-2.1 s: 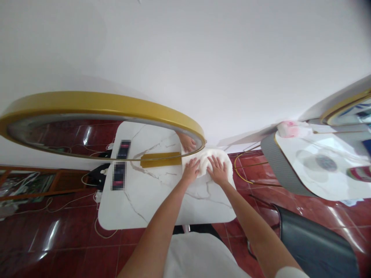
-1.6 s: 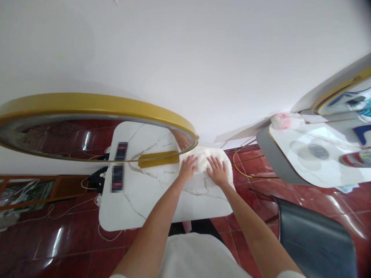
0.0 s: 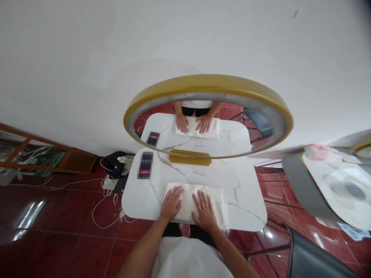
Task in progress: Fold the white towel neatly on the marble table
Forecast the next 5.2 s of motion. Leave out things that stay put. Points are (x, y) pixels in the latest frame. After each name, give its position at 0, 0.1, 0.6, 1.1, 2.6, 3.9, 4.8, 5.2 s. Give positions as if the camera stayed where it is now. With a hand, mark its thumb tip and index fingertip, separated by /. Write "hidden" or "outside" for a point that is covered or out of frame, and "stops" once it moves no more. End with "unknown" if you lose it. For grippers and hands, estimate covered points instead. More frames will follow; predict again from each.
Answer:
white towel: (194, 202) (193, 199) (192, 186) (192, 179) (181, 207) (168, 202) (192, 191) (192, 184)
left hand: (180, 200)/(184, 190) (180, 197)/(183, 186) (179, 186)/(182, 176) (179, 178)/(183, 169) (167, 206)/(170, 195) (154, 201)/(157, 191) (178, 189)/(182, 180) (179, 182)/(183, 173)
right hand: (195, 211)/(194, 195) (194, 206)/(194, 191) (193, 193)/(192, 179) (192, 185)/(192, 171) (182, 215)/(181, 199) (168, 214)/(167, 196) (193, 200)/(192, 184) (193, 192)/(193, 177)

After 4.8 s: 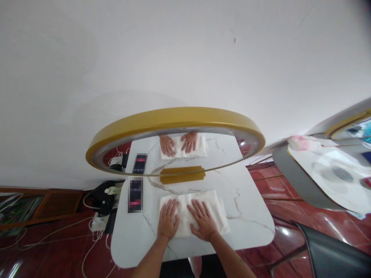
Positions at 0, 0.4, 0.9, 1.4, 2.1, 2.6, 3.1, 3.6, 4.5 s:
white towel: (191, 214) (190, 205) (189, 199) (192, 227) (190, 201) (204, 234) (213, 212) (226, 209) (237, 178)
left hand: (175, 215)/(178, 203) (175, 206)/(178, 194) (172, 201)/(175, 191) (170, 231)/(174, 217) (171, 206)/(176, 192) (180, 240)/(186, 221) (194, 222)/(199, 203) (202, 217)/(206, 198) (221, 184)/(222, 171)
right hand: (193, 224)/(189, 206) (192, 214)/(188, 197) (192, 206)/(188, 192) (197, 238)/(193, 219) (195, 207)/(189, 192) (209, 244)/(204, 226) (215, 217)/(209, 204) (228, 216)/(224, 203) (240, 183)/(239, 171)

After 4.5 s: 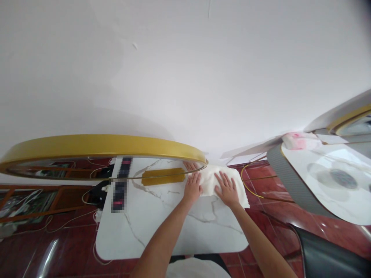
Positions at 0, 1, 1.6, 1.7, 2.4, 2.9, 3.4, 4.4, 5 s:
white towel: (215, 181) (211, 225) (169, 234) (160, 235) (132, 236) (149, 220) (137, 199) (137, 197) (151, 220)
left hand: (199, 187)/(201, 174) (189, 229)/(193, 212) (149, 242)/(152, 225) (139, 244)/(143, 227) (118, 238)/(120, 228) (131, 225)/(137, 217) (121, 228)/(124, 225) (124, 225)/(126, 226) (125, 224)/(127, 225)
right hand: (218, 186)/(217, 175) (211, 232)/(211, 216) (169, 242)/(168, 225) (159, 246)/(158, 227) (136, 245)/(134, 229) (139, 228)/(141, 209) (130, 196)/(136, 184) (130, 196)/(135, 183) (144, 225)/(147, 206)

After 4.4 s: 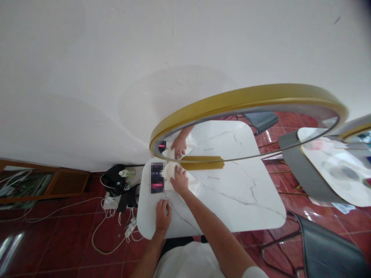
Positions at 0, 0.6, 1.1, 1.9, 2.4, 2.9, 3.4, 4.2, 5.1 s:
white towel: (180, 179) (199, 201) (214, 205) (212, 190) (216, 204) (214, 194) (261, 215) (251, 171) (256, 210)
left hand: (168, 205)/(170, 207) (168, 205)/(170, 206) (200, 211)/(200, 200) (198, 196)/(201, 184) (200, 211)/(205, 198) (201, 202)/(204, 188) (245, 227)/(250, 211) (234, 175)/(240, 168) (235, 218)/(244, 206)
right hand: (172, 178)/(176, 166) (193, 205)/(194, 188) (212, 217)/(212, 198) (217, 199)/(216, 185) (226, 217)/(220, 200) (224, 205)/(217, 190) (269, 226)/(262, 209) (255, 178)/(251, 166) (257, 219)/(257, 205)

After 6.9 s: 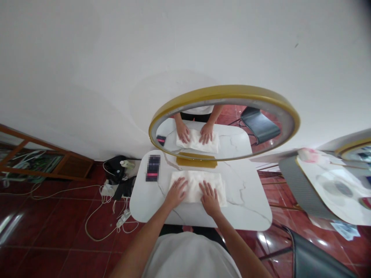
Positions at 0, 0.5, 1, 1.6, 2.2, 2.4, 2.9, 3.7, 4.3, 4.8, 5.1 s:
white towel: (197, 188) (196, 193) (195, 188) (189, 188) (180, 183) (179, 181) (183, 188) (176, 203) (241, 212) (243, 190) (244, 171)
left hand: (184, 192)/(188, 182) (181, 199)/(186, 187) (181, 193)/(186, 183) (175, 186)/(182, 178) (170, 171)/(177, 165) (171, 167)/(176, 160) (173, 182)/(177, 175) (163, 204)/(161, 197) (222, 218)/(226, 206) (228, 194)/(232, 186) (228, 176)/(231, 168)
right hand: (206, 197)/(201, 184) (206, 205)/(202, 192) (204, 198)/(200, 186) (194, 203)/(193, 188) (180, 193)/(180, 180) (177, 189)/(178, 176) (187, 202)/(184, 186) (191, 217)/(183, 204) (252, 224)/(244, 211) (246, 195)/(245, 187) (244, 174)/(243, 168)

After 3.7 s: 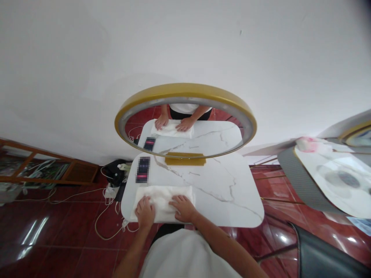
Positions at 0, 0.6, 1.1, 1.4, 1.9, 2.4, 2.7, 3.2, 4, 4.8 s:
white towel: (163, 203) (229, 209) (233, 186) (234, 167) (231, 181) (214, 190) (202, 185) (206, 174) (199, 174) (193, 174)
left hand: (151, 205)/(150, 198) (209, 216)/(213, 204) (216, 191)/(220, 183) (217, 173)/(219, 165) (213, 189)/(217, 177) (196, 201)/(201, 191) (186, 190)/(191, 187) (171, 175)/(173, 162) stops
right hand: (177, 216)/(170, 204) (242, 221)/(234, 208) (236, 191)/(236, 184) (234, 170)/(234, 164) (234, 185)/(235, 177) (206, 196)/(213, 184) (196, 193)/(195, 180) (207, 170)/(212, 162) (196, 171)/(195, 162) (190, 171)/(188, 163)

